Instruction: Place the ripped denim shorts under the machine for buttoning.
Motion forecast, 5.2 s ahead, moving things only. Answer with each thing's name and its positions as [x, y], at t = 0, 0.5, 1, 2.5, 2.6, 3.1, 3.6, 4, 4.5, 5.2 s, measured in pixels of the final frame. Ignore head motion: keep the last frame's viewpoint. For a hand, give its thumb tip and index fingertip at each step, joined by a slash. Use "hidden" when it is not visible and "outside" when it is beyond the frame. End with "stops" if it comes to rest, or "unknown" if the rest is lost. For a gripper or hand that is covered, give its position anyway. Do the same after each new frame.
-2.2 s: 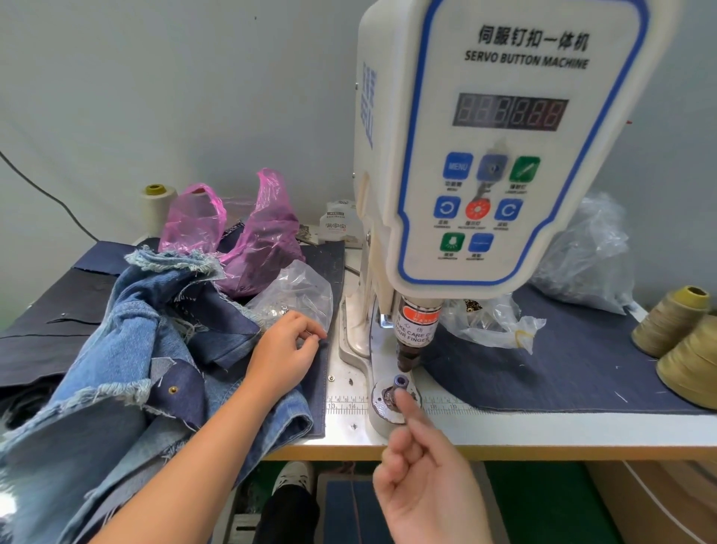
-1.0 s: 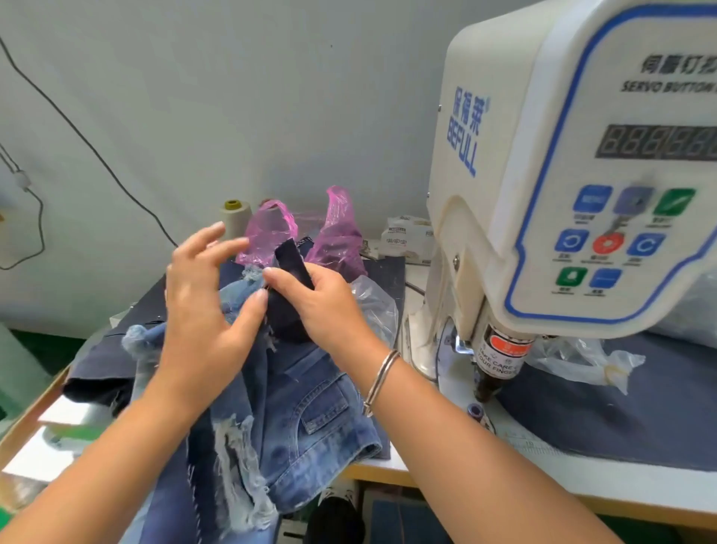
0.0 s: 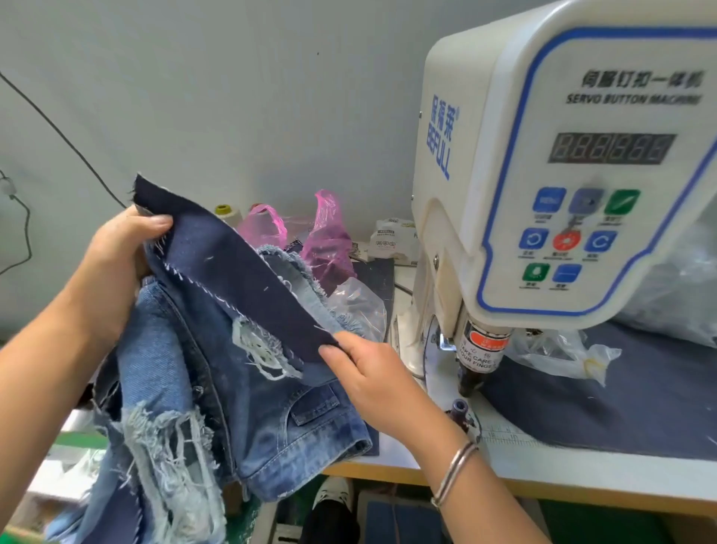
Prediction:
ripped blue denim shorts with navy strip: [230, 376] [235, 405] [309, 437] [419, 508] [417, 508] [435, 509] [426, 494] [416, 497] stops
left hand: [174, 221]/[204, 229] [163, 290]/[172, 268] [289, 322]/[313, 312] [445, 433]/[445, 441] [443, 432]/[439, 437] [402, 445]/[391, 453] [412, 388]/[392, 398] [397, 396]/[395, 399] [389, 398]/[385, 406] [388, 396]/[384, 404]
right hand: [316, 345]/[327, 371] [324, 355]/[342, 366] [324, 311]/[317, 302] [495, 445]/[492, 451] [486, 442]/[486, 456] [513, 423]/[487, 413] [491, 403]/[475, 399] [480, 394]/[471, 408] [493, 423]/[490, 439] [491, 432]/[485, 425]

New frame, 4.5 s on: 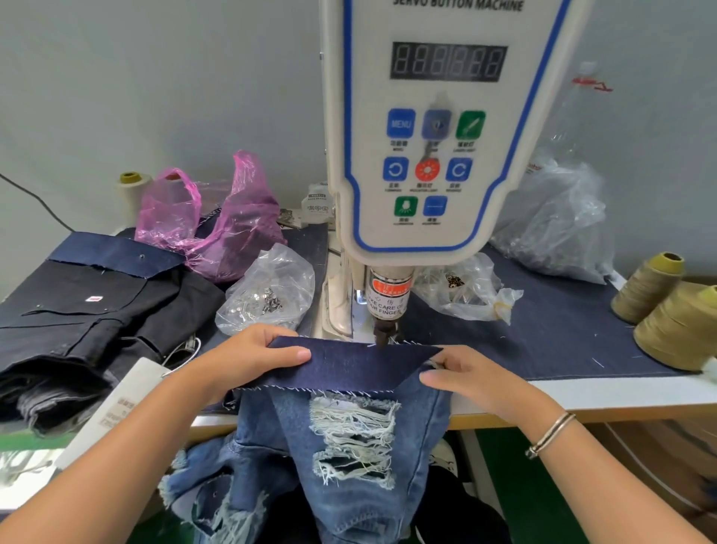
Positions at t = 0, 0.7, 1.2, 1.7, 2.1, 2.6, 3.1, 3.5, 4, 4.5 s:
left hand: [311, 357]/[310, 365] [310, 355]/[308, 364] [313, 342]/[317, 351] [308, 348]/[311, 354] [308, 348]/[304, 357] [307, 349]/[304, 356] [308, 350]/[304, 361] [308, 351]/[305, 360] [312, 351]/[310, 357] [307, 348]/[286, 363]
right hand: [411, 369]/[411, 384] [407, 376]/[403, 371] [408, 345]/[397, 339] [400, 346]/[387, 340] [398, 355]/[396, 340] [401, 354]/[397, 339] [405, 356]/[400, 336] [402, 356]/[401, 337] [409, 356]/[405, 337] [416, 361]/[409, 340]

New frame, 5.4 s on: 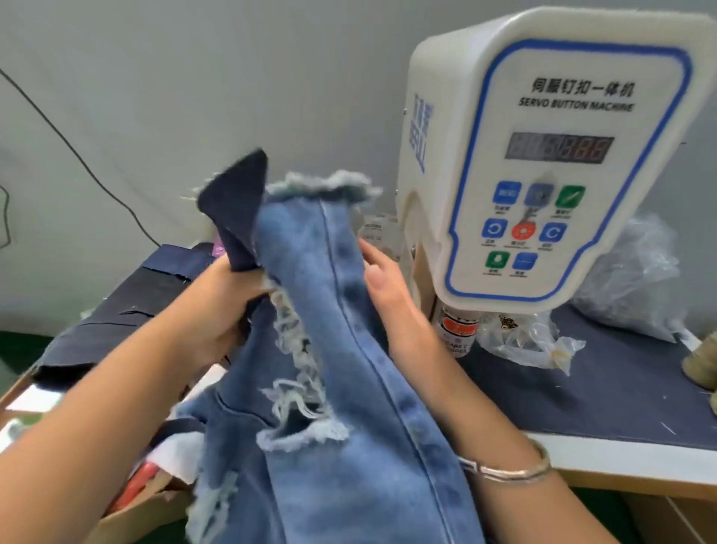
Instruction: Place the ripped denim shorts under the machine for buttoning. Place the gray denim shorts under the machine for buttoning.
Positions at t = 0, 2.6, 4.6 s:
ripped blue denim shorts with navy strip: [330, 387] [148, 330] [44, 348]
left hand: [300, 297]/[297, 288] [99, 301]/[90, 289] unknown
right hand: [320, 263]/[328, 244] [241, 382]/[211, 363] unknown

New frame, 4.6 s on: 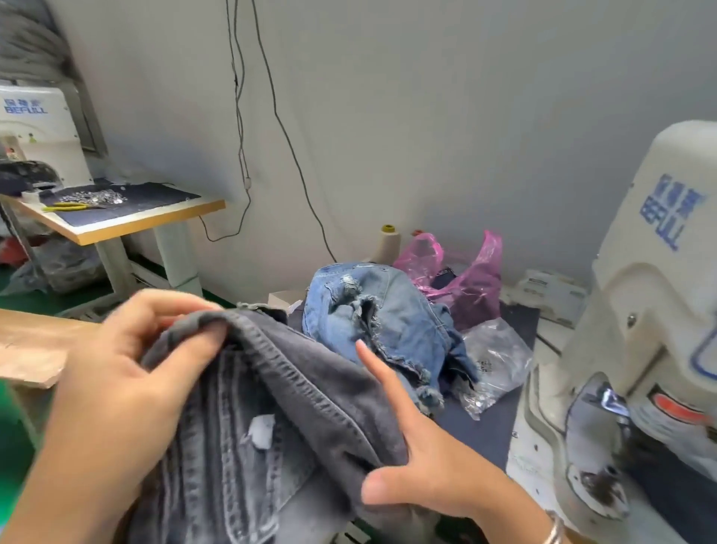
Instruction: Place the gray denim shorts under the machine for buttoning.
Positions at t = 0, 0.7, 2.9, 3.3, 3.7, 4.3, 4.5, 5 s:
gray denim shorts: hidden [445, 369] [366, 373] [362, 394] [371, 391] [363, 394] [362, 390] [371, 392]

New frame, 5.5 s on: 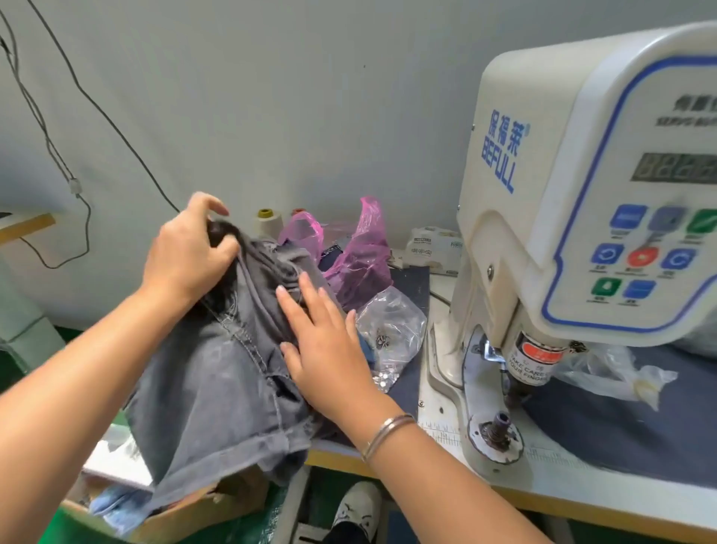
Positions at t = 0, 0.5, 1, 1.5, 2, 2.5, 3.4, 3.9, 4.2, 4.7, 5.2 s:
small metal rivet: hidden hidden hidden hidden hidden [392, 362] [505, 413] hidden hidden hidden hidden
left hand: [227, 237]/[224, 220] [305, 315]/[328, 303] [348, 370]/[358, 364] [349, 370]/[358, 366] [353, 361]/[360, 362] [376, 340]/[384, 337] [511, 417]/[512, 425] [447, 384]/[456, 384] [377, 327]/[388, 324] [374, 334]/[382, 336] [402, 332]/[402, 336]
right hand: [283, 341]/[280, 287] [397, 340]/[387, 344] [395, 339]/[388, 339] [391, 332]/[385, 331] [387, 334]/[386, 332] [390, 365]/[390, 365] [510, 425]/[498, 417] [537, 408]/[533, 407] [513, 381]/[513, 385] [507, 390]/[508, 392] [509, 390]/[510, 393]

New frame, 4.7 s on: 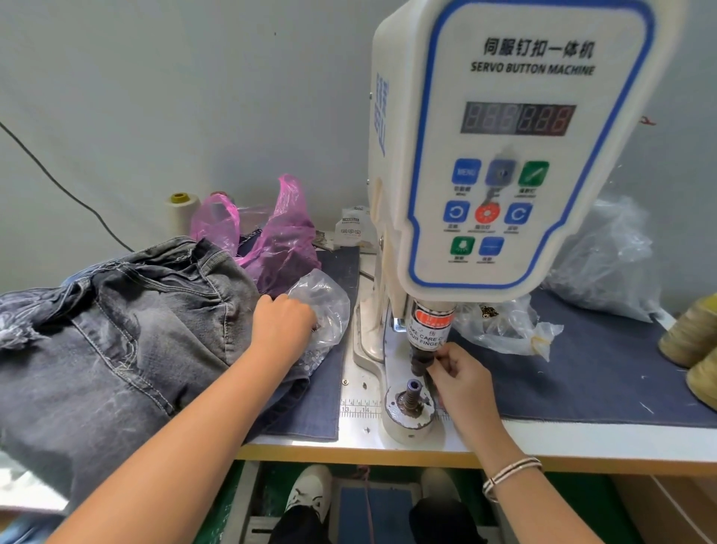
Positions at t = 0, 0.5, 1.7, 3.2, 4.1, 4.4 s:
left hand: [299, 318]/[309, 320] [324, 313]/[325, 317] [381, 369]/[395, 375] [372, 372]/[386, 378] [371, 369]/[387, 374] [377, 368]/[392, 365]
right hand: [425, 359]/[424, 361] [427, 359]/[425, 361] [413, 380]/[418, 388] [479, 322]/[490, 315] [484, 315]/[487, 322] [469, 335]/[469, 335]

